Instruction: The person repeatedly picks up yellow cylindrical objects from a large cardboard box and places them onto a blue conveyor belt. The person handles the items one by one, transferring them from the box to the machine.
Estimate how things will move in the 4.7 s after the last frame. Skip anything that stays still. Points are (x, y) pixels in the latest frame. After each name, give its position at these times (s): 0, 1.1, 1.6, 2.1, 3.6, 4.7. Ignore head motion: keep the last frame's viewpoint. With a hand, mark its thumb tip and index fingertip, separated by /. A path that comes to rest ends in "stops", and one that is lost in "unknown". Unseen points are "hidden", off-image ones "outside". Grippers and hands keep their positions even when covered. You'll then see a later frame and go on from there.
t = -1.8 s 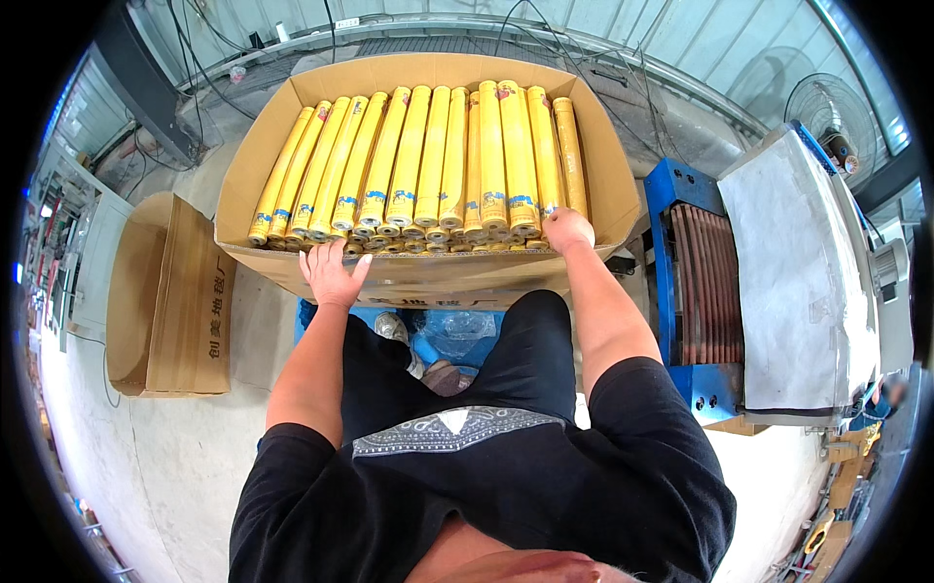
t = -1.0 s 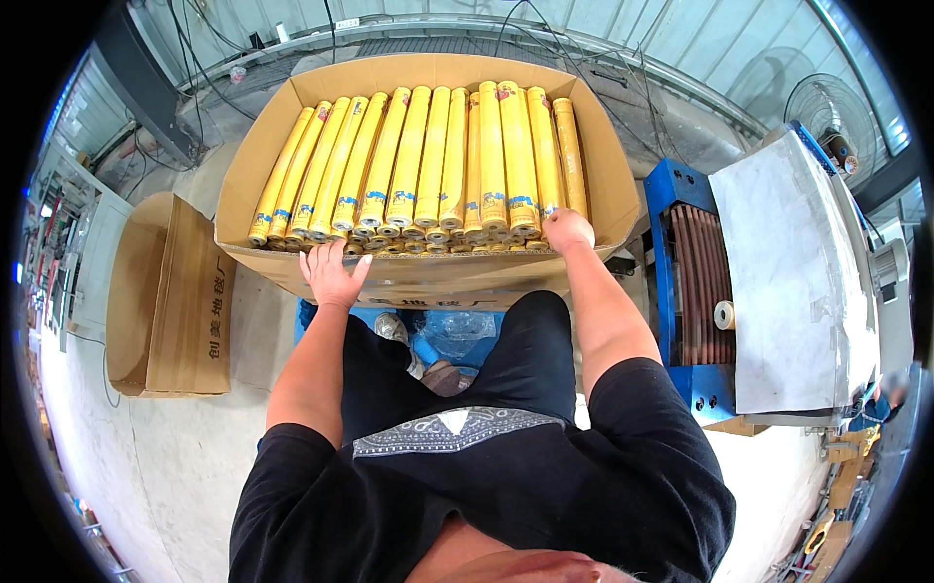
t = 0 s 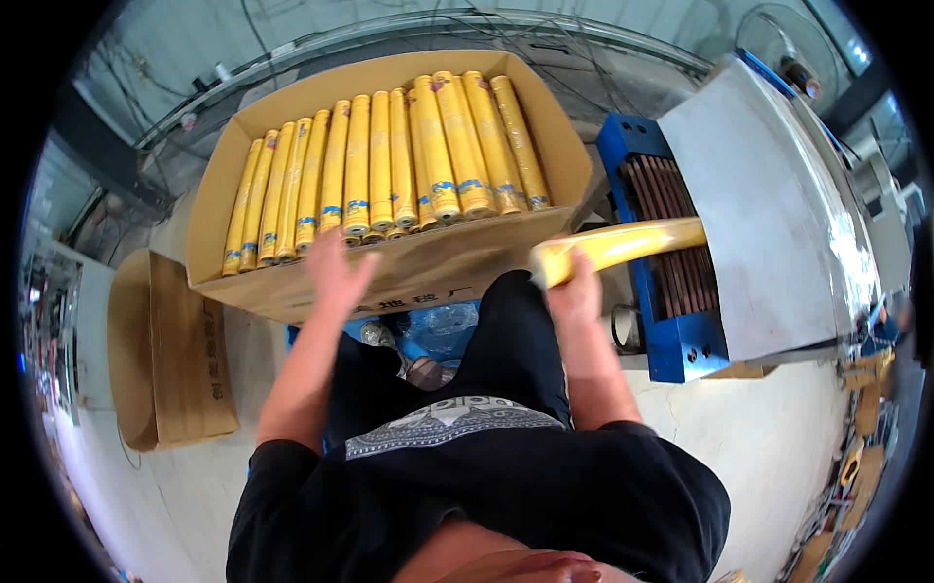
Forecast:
yellow wrapped roll: (620, 243) (410, 141) stops
yellow wrapped roll: hidden (699, 262) (683, 256) (580, 249) (380, 150) (384, 150)
left hand: (375, 257)/(342, 229) (430, 213)/(415, 180) (403, 196)/(389, 182) (542, 314)/(538, 276) (394, 226)/(386, 196) (376, 251)/(366, 242)
right hand: (575, 249)/(564, 238) (629, 306)/(615, 304) (681, 267)/(655, 250) (484, 329)/(481, 303) (512, 329)/(508, 317) (521, 310)/(521, 306)

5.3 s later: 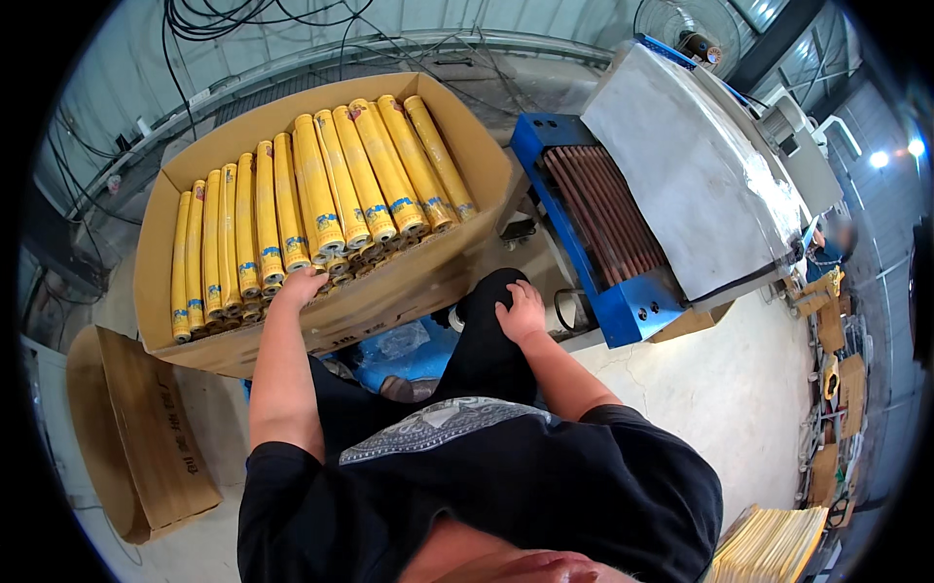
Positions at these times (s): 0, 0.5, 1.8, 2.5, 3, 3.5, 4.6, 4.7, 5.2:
yellow wrapped roll: hidden (640, 220) (568, 234) (461, 247) (273, 161) (290, 182) (291, 190) stops
left hand: (325, 279)/(312, 274) (321, 278)/(309, 274) (392, 249)/(383, 232) (424, 369)/(410, 323) (287, 209)/(272, 197) (313, 251)/(287, 230) (320, 293)/(310, 288) stops
right hand: (500, 303)/(510, 286) (495, 305)/(503, 290) (514, 261)/(508, 247) (440, 358)/(427, 355) (447, 341)/(434, 346) (441, 336)/(426, 344) stops

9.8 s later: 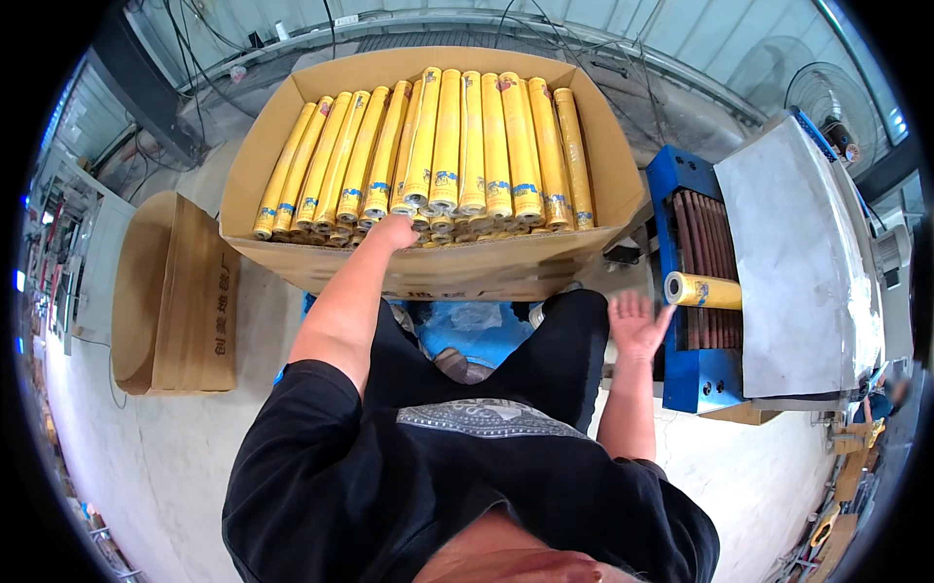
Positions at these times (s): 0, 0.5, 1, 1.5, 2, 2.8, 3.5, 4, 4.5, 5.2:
yellow wrapped roll: (705, 291) (676, 283) (447, 152) (388, 108) (398, 129) stops
yellow wrapped roll: hidden hidden (731, 294) (731, 294) (731, 294) (667, 286) (536, 125) (372, 115) (371, 134) (372, 140)
left hand: (417, 237)/(407, 230) (440, 210)/(439, 207) (456, 218)/(441, 187) (392, 137)/(368, 113) (401, 192)/(400, 173) (535, 254)/(533, 225) (458, 259)/(434, 180) (367, 167)/(352, 136) (370, 210)/(372, 183) (403, 239)/(392, 223)
right hand: (671, 305)/(646, 293) (658, 275)/(646, 263) (456, 315)/(469, 261) (563, 371)/(578, 342) (600, 336)/(605, 325) (610, 285)/(603, 275) (501, 348)/(496, 323) (568, 361)/(573, 344) (576, 347)/(577, 336) (581, 336)/(580, 327)

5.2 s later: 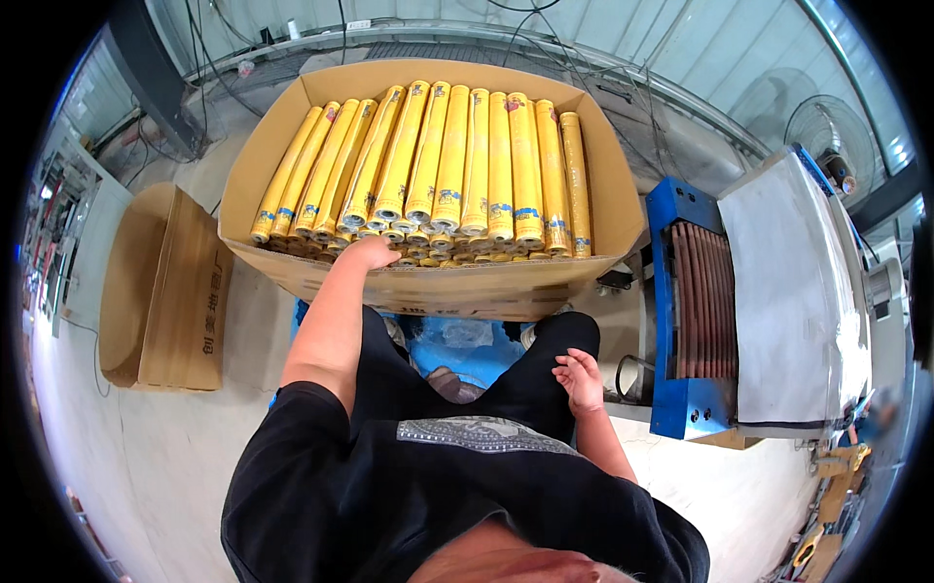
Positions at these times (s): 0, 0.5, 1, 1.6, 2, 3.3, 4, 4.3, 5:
yellow wrapped roll: hidden hidden hidden hidden hidden hidden (712, 320) (712, 320) (589, 292)
left hand: (398, 256)/(387, 239) (396, 247)/(384, 236) (395, 248)/(385, 235) (394, 247)/(383, 234) (393, 248)/(383, 235) (393, 246)/(384, 237) (393, 245)/(381, 239) (393, 247)/(383, 235) (541, 319)/(531, 263)

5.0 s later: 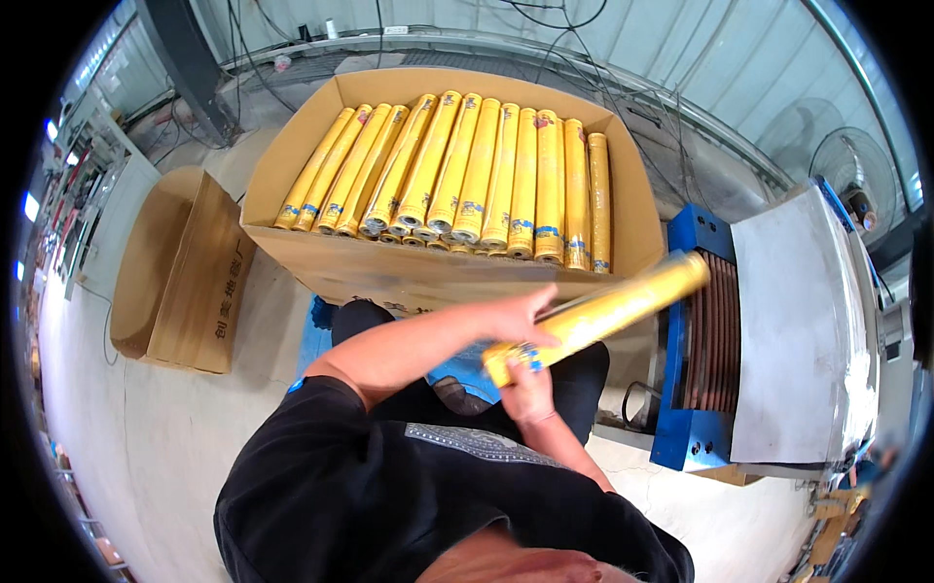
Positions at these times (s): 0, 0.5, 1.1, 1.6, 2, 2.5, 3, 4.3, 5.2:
yellow wrapped roll: (601, 315) (396, 121) (381, 152) stops
yellow wrapped roll: hidden (723, 346) (723, 346) (723, 346) (712, 347) (527, 236) (347, 126) (346, 148) (372, 150)
left hand: (551, 337)/(548, 281) (402, 179)/(391, 154) (374, 199)/(367, 179) (370, 197)/(354, 200) (465, 214)/(455, 201) (533, 319)/(516, 275) (351, 175)/(325, 143) (351, 187)/(332, 168) (340, 213)/(340, 189)
right hand: (519, 358)/(522, 333) (505, 367)/(514, 334) (563, 408)/(570, 397) (596, 385)/(598, 375) (687, 339)/(680, 330) (496, 364)/(506, 330) (526, 400)/(532, 380) (532, 402)/(536, 389) (527, 395)/(532, 386)

